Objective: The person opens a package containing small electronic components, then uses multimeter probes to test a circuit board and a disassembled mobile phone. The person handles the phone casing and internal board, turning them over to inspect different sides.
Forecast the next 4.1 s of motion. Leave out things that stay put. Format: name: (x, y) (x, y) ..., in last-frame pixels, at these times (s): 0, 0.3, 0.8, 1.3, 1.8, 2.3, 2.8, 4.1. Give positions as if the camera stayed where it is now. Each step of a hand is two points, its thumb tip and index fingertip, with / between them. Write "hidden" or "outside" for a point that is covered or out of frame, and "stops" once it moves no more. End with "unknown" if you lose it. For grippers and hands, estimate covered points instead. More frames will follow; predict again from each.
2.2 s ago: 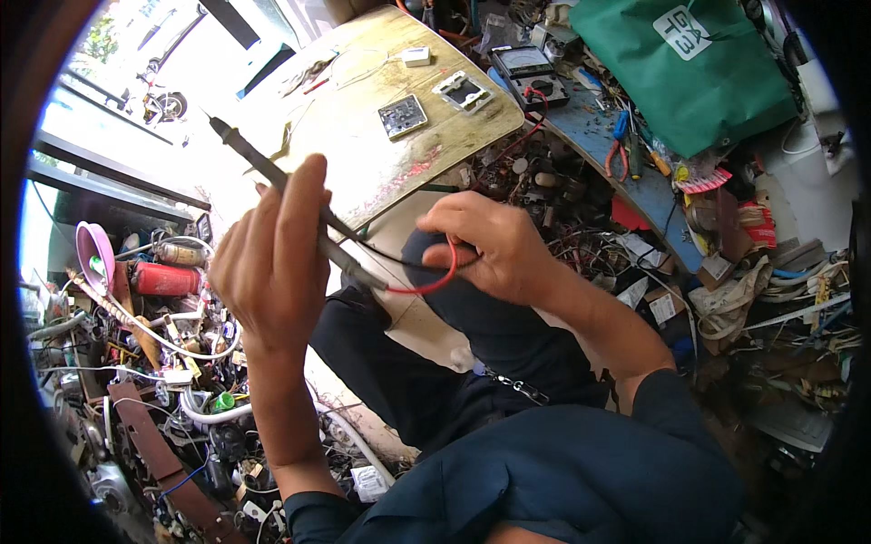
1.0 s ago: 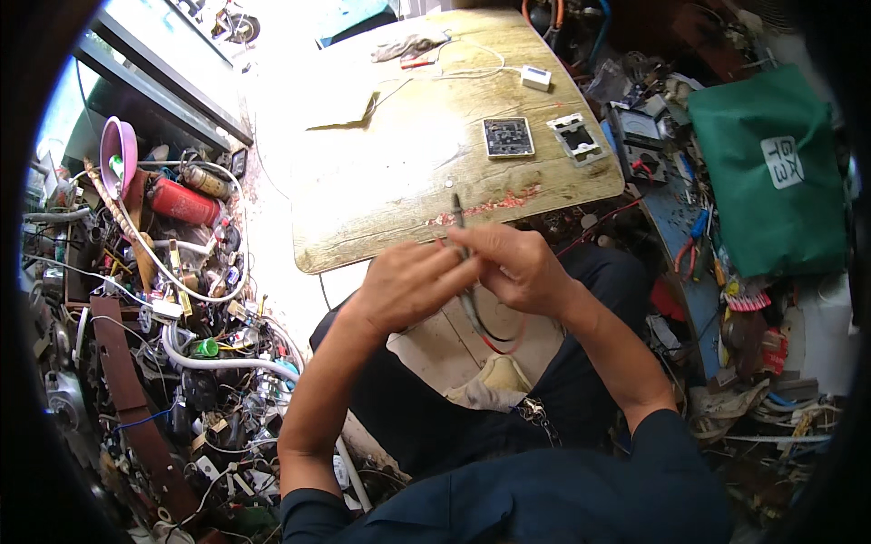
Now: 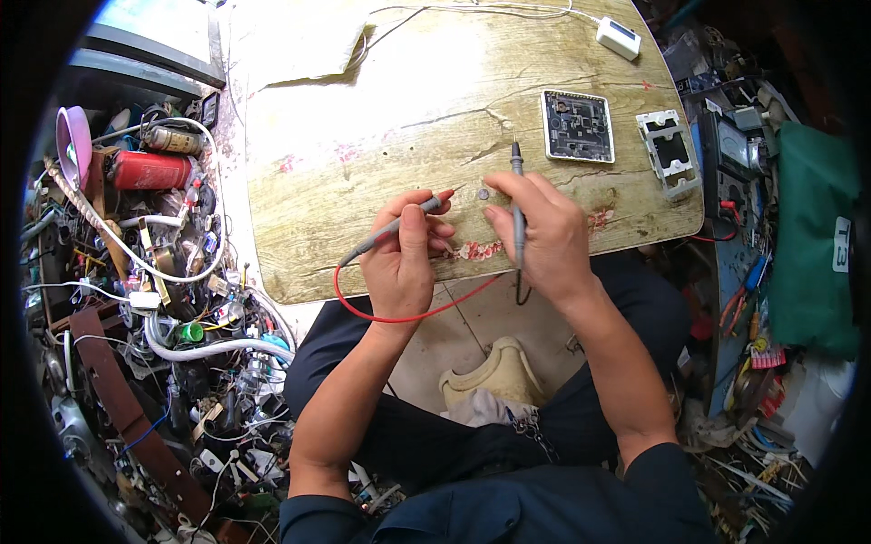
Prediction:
grey multimeter probe with black lead: (519, 207) (509, 202) (508, 196) (503, 209) (557, 226) (554, 233) (549, 234) (534, 240)
left hand: (411, 206)/(427, 191) (402, 202)/(426, 193) (402, 203)/(427, 193) (402, 200)/(426, 191) (431, 211)/(434, 199) (433, 215)/(432, 211) (438, 216)/(439, 212) (427, 216)/(425, 213)
right hand: (499, 208)/(496, 181) (488, 197)/(489, 171) (488, 195)/(488, 165) (489, 207)/(478, 193) (525, 218)/(518, 194) (522, 225)/(525, 215) (520, 224)/(525, 217) (507, 225)/(515, 225)

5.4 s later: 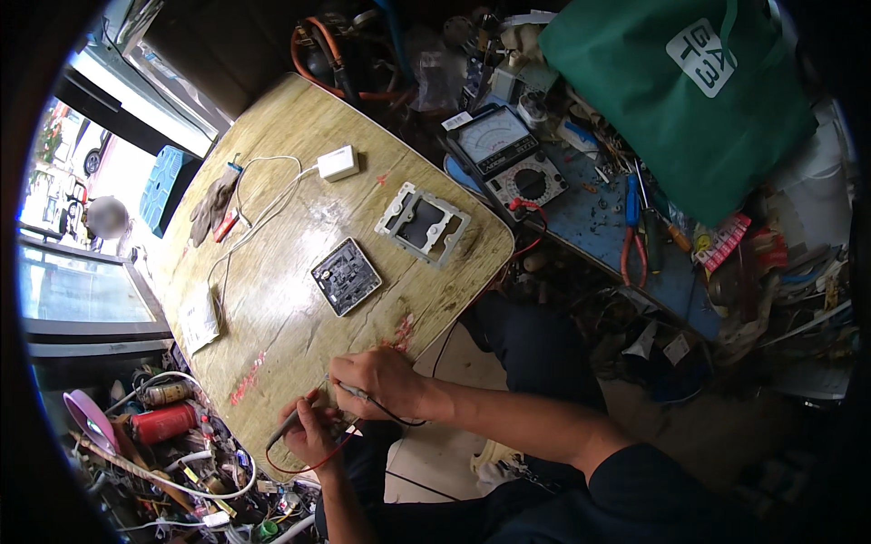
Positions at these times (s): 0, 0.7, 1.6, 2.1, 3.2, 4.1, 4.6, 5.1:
grey multimeter probe with red lead: (288, 424) (292, 420) (291, 431) (269, 420) (253, 433) (246, 412) (246, 389) (240, 408)
grey multimeter probe with black lead: (352, 390) (351, 389) (348, 399) (308, 301) (319, 358) (554, 182) (547, 180) (554, 173)
left hand: (300, 402)/(302, 398) (302, 400)/(307, 398) (297, 406)/(305, 406) (262, 401)/(266, 382) (241, 413)/(248, 391) (237, 394)/(242, 374) (239, 374)/(244, 356) (227, 391)/(229, 368)
right hand: (341, 386)/(348, 380) (340, 385)/(349, 379) (339, 393)/(344, 387) (291, 303)/(285, 293) (318, 359)/(308, 349) (537, 185)/(532, 176) (545, 188)/(542, 188) (533, 175)/(524, 167)

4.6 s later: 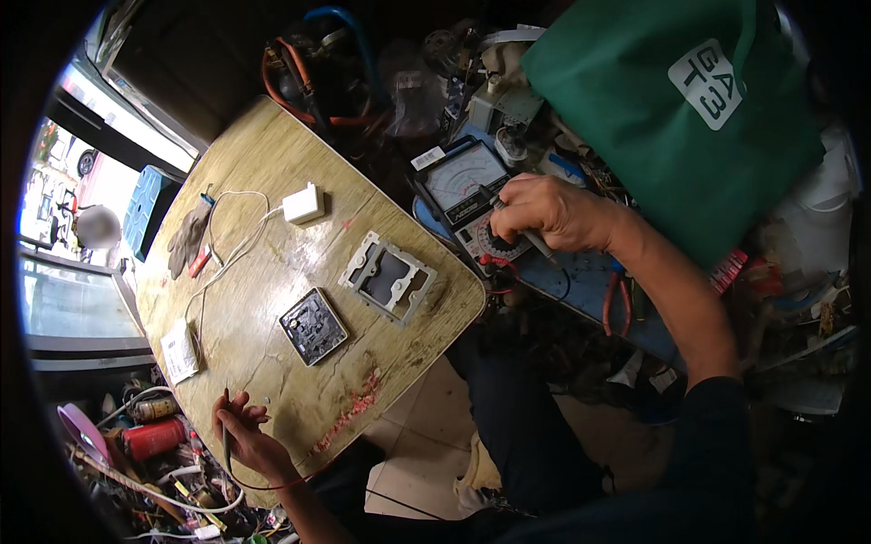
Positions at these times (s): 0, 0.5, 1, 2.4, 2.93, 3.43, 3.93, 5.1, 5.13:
grey multimeter probe with red lead: (226, 427) (222, 444) (242, 440) (257, 425) (249, 430) (243, 434) (242, 438) (241, 455) (245, 460)
grey multimeter probe with black lead: (523, 226) (527, 229) (302, 414) (298, 398) (292, 408) (283, 417) (282, 420) (286, 413) (290, 416)
left hand: (218, 414)/(223, 395) (208, 430)/(210, 405) (233, 427)/(244, 408) (262, 409)/(264, 401) (256, 413)/(258, 405) (250, 416)/(253, 407) (249, 419)/(253, 409) (246, 430)/(252, 421) (251, 435)/(256, 427)
right hand: (521, 233)/(517, 235) (503, 229)/(492, 223) (283, 420)/(277, 409) (279, 401)/(282, 397) (278, 403)/(280, 399) (272, 407)/(280, 403) (271, 413)/(278, 403) (272, 414)/(275, 404) (275, 421)/(278, 411)

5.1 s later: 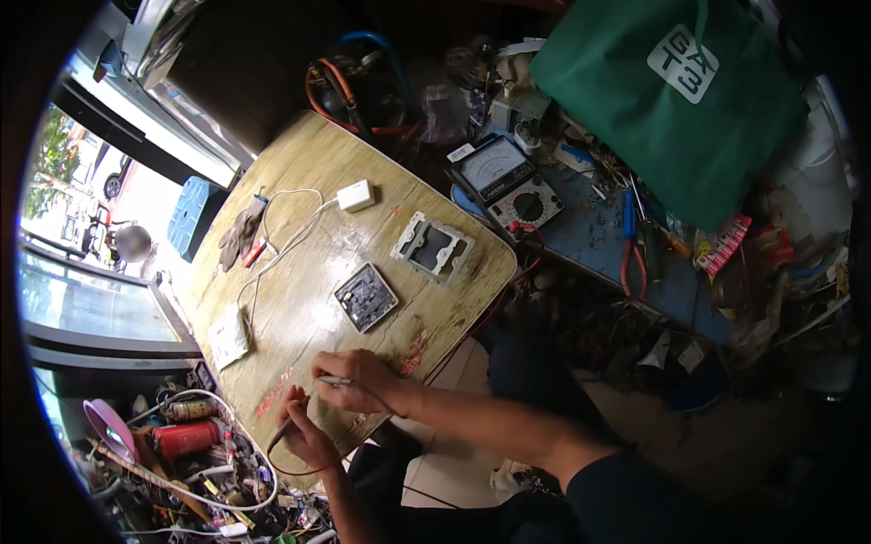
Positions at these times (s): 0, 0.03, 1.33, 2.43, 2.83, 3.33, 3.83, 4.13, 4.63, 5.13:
grey multimeter probe with red lead: (283, 430) (287, 434) (507, 277) hidden hidden hidden hidden hidden hidden hidden
grey multimeter probe with black lead: (333, 381) (338, 382) (516, 274) hidden hidden hidden hidden hidden hidden hidden
white square display panel with circuit board back: (365, 298) (365, 298) (365, 298) (365, 298) (365, 298) (365, 298) (365, 298) (367, 288) (367, 308) (349, 332)
left hand: (291, 405)/(296, 398) (295, 408)/(301, 402) (529, 296)/(518, 297) (429, 429)/(439, 423) (406, 422)/(417, 410) (387, 420)/(395, 410) (343, 337)/(347, 326) (351, 313)/(357, 307) (353, 319)/(360, 309) (335, 338)/(326, 327)
right hand: (320, 382)/(324, 372) (323, 388)/(327, 378) (536, 199)/(531, 188) (326, 367)/(332, 359) (326, 366)/(329, 363) (322, 373)/(321, 370) (354, 258)/(352, 256) (379, 246)/(378, 244) (365, 268)/(367, 266) (358, 296)/(358, 295)

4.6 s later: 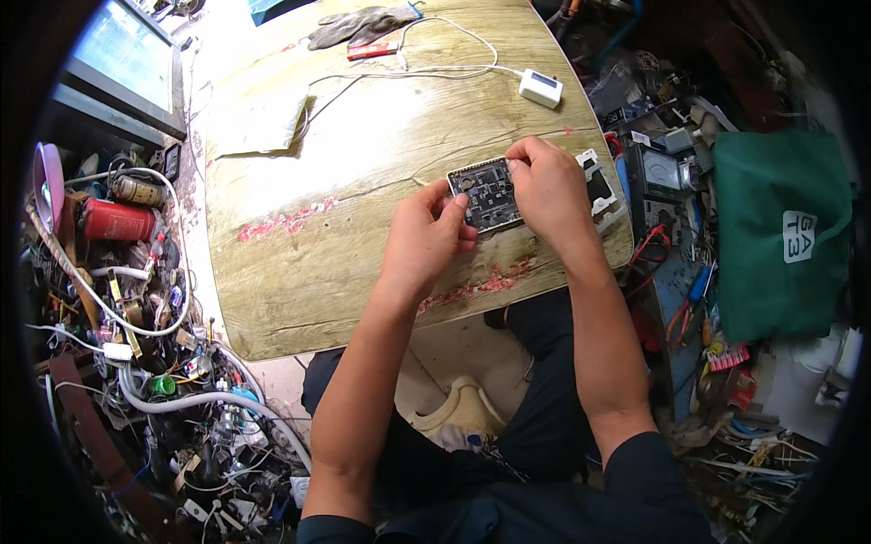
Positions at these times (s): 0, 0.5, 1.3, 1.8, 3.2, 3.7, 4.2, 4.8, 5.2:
small silver coin battery: hidden hidden (479, 163) (465, 179) (434, 217) hidden hidden hidden hidden
white square display panel with circuit board back: (486, 196) (445, 207) (427, 235) (427, 240) (435, 245) (435, 246) (435, 246) (435, 248) (421, 235)
left hand: (466, 197)/(467, 190) (425, 202)/(414, 183) (397, 210)/(420, 202) (399, 216)/(423, 206) (419, 231)/(431, 213) (417, 231)/(431, 213) (414, 228)/(428, 213) (416, 230)/(429, 212) (395, 219)/(413, 203)
right hand: (516, 159)/(516, 157) (487, 178)/(482, 177) (487, 163)/(478, 155) (469, 182)/(463, 172) (437, 216)/(435, 204) (430, 219)/(430, 212) (425, 216)/(421, 211) (429, 217)/(424, 211) (436, 186)/(424, 185)

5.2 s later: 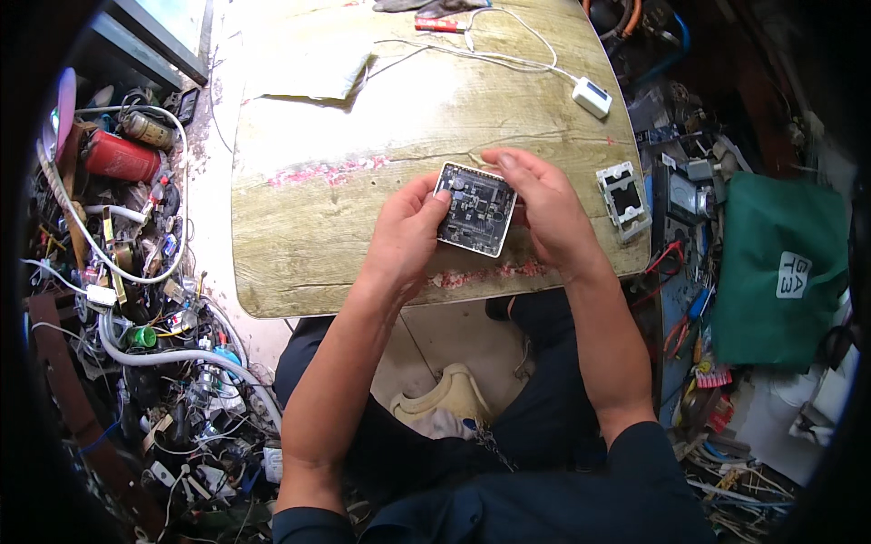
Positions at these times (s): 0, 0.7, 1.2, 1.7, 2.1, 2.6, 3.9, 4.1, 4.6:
white square display panel with circuit board back: (474, 209) (451, 190) (408, 183) (407, 178) (413, 180) (408, 185) (393, 181) stops
left hand: (447, 190)/(465, 178) (470, 191)/(444, 161) (336, 156)/(446, 129) (335, 158)/(434, 126) (353, 160)/(438, 126) (347, 168)/(434, 126) (323, 166)/(411, 124) (325, 166)/(412, 125) (330, 164)/(425, 123)
right hand: (496, 165)/(480, 163) (500, 155)/(481, 147) (524, 138)/(497, 135) (483, 166)/(462, 145) (427, 218)/(469, 138) (418, 225)/(469, 136) (405, 223)/(455, 135) (407, 223)/(460, 133) (416, 223)/(464, 133)

